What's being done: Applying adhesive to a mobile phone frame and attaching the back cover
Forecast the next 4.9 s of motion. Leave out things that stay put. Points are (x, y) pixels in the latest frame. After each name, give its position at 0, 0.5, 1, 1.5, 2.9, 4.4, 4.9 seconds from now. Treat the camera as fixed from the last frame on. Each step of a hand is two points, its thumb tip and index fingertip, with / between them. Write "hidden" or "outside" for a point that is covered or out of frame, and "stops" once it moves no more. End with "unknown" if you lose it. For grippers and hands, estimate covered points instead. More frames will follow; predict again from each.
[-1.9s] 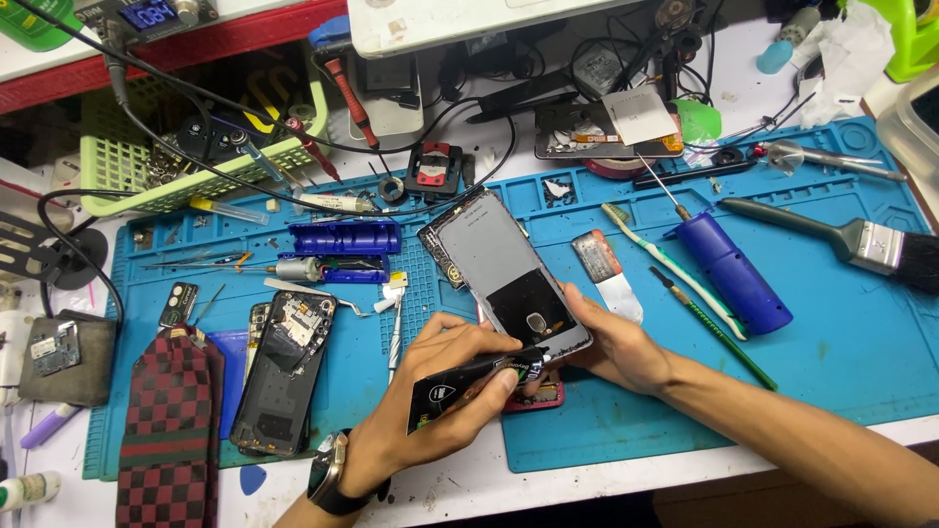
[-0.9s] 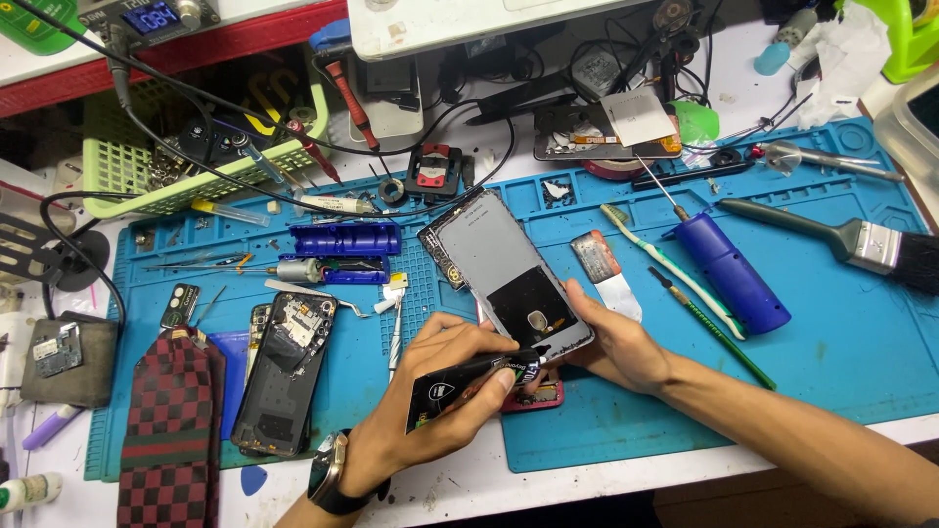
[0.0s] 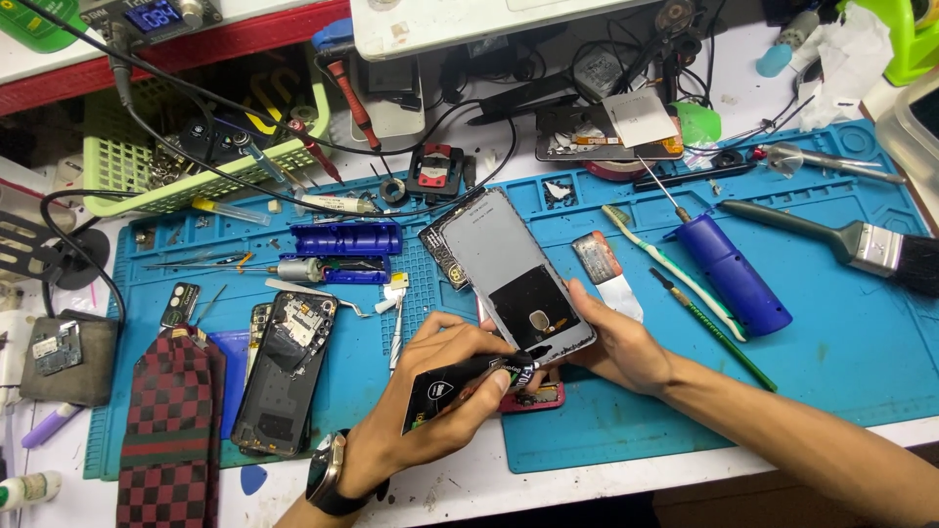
black adhesive tube: (465, 384) (464, 384) (462, 384) (457, 382) stops
left hand: (505, 372)/(512, 358) (507, 372)/(511, 356) (503, 371)/(509, 365) (500, 371)/(507, 357) (497, 370)/(500, 365) (485, 363)/(490, 353) (494, 369)/(500, 361)

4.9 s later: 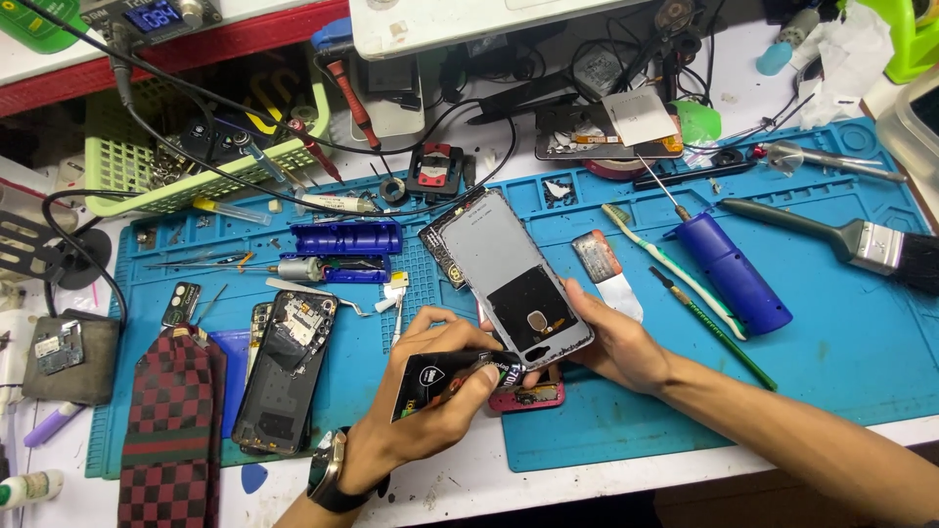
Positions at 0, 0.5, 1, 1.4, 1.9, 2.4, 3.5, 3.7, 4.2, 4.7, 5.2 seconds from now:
black adhesive tube: (450, 377) (443, 371) (443, 369) (436, 367) (436, 366) (436, 365) (437, 365) (437, 366) (434, 364) stops
left hand: (494, 367)/(499, 359) (481, 359)/(485, 352) (481, 357)/(484, 348) (473, 352)/(480, 343) (474, 351)/(485, 342) (473, 350)/(482, 344) (474, 350)/(478, 344) (476, 355)/(482, 343) (469, 348)/(476, 344) (460, 343)/(468, 333) (461, 345)/(469, 337)
right hand: (568, 281)/(507, 287) (568, 283)/(502, 295) (565, 282)/(502, 297) (568, 283)/(503, 305) (569, 285)/(499, 312) (565, 286)/(500, 310) (566, 288)/(503, 311) (564, 288)/(503, 304) (565, 288)/(500, 317) stops

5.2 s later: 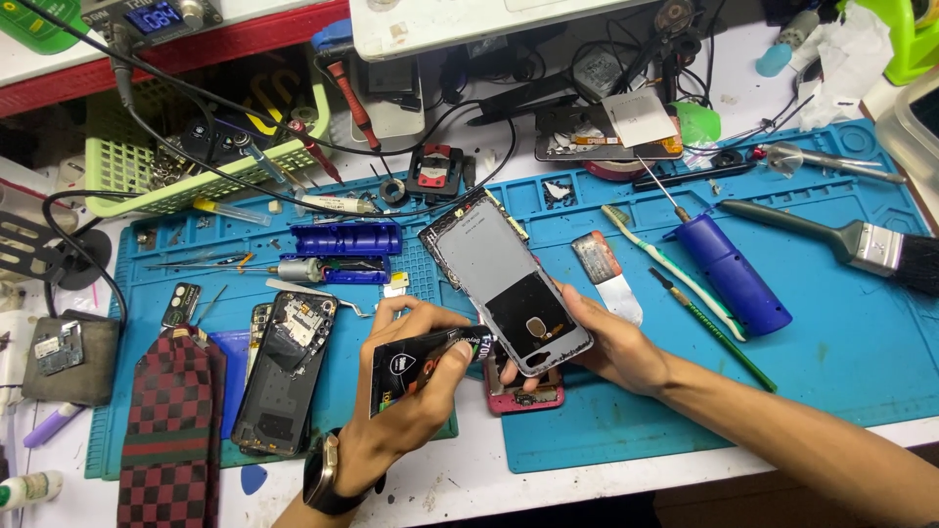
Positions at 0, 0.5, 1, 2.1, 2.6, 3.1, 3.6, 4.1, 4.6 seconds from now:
black adhesive tube: (428, 359) (428, 360) (425, 359) (414, 351) (409, 350) (406, 348) (413, 350) (396, 338) (396, 340)
left hand: (461, 346)/(468, 337) (464, 345)/(472, 337) (459, 344)/(467, 336) (449, 336)/(453, 329) (443, 330)/(446, 321) (438, 326)/(444, 314) (449, 335)/(455, 328) (430, 319)/(436, 307) (431, 320)/(437, 310)
right hand: (566, 290)/(502, 320) (564, 290)/(501, 318) (565, 290)/(503, 318) (567, 290)/(497, 327) (565, 288)/(495, 307) (565, 290)/(495, 300) (566, 288)/(496, 323) (566, 291)/(493, 306) (562, 291)/(491, 309)

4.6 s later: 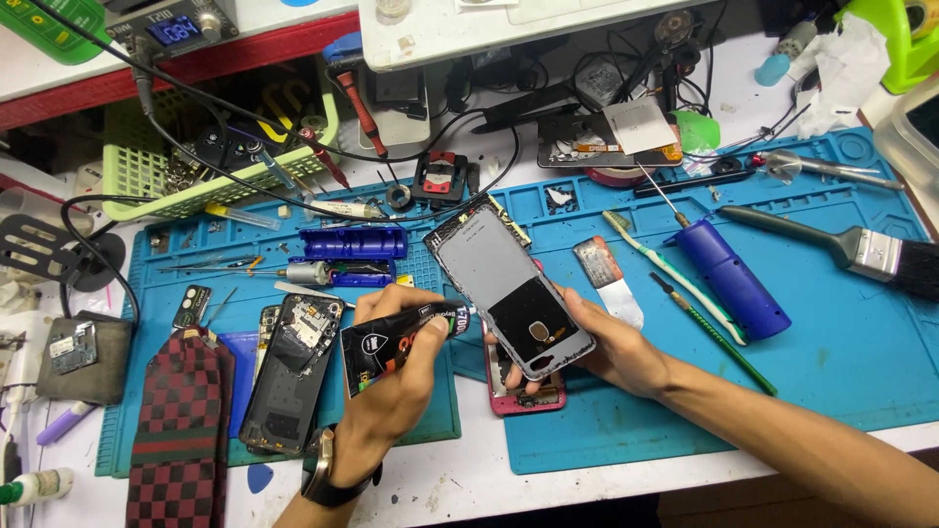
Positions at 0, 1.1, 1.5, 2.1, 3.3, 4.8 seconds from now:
black adhesive tube: (402, 340) (375, 333) (374, 335) (386, 324) (573, 300) (537, 352)
grey phone back cover: (515, 290) (517, 299) (517, 323) (517, 358) (467, 360) (467, 360)
small white tube cap: hidden hidden hidden hidden (382, 313) (446, 324)
left hand: (436, 321)/(442, 311) (411, 318)/(422, 305) (312, 332)/(420, 304) (316, 298)/(426, 298) (461, 334)/(485, 292) (454, 328)/(452, 308)
right hand: (564, 293)/(494, 311) (572, 283)/(495, 341) (559, 284)/(495, 342) (549, 298)/(523, 305) (576, 269)/(566, 269) (525, 350)/(502, 330)

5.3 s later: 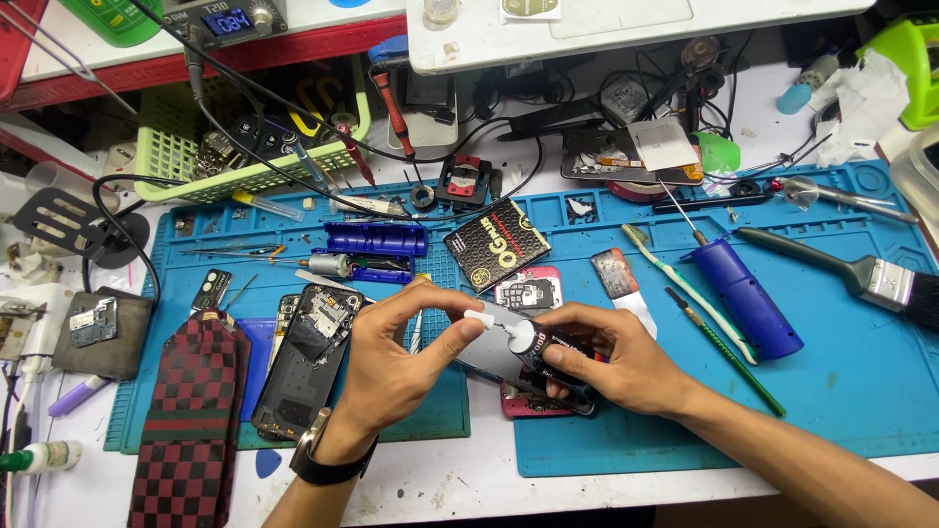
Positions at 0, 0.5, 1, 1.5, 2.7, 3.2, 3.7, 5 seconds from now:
small white tube cap: (478, 318) (478, 315) (477, 319) (476, 320) (476, 325) (478, 324) (498, 352) (500, 363)
left hand: (481, 321)/(483, 303) (478, 317)/(483, 301) (477, 319)/(484, 309) (480, 321)/(481, 313) (478, 324)/(489, 316) (484, 323)/(487, 315) (510, 355)/(504, 345) (509, 362)/(482, 368)

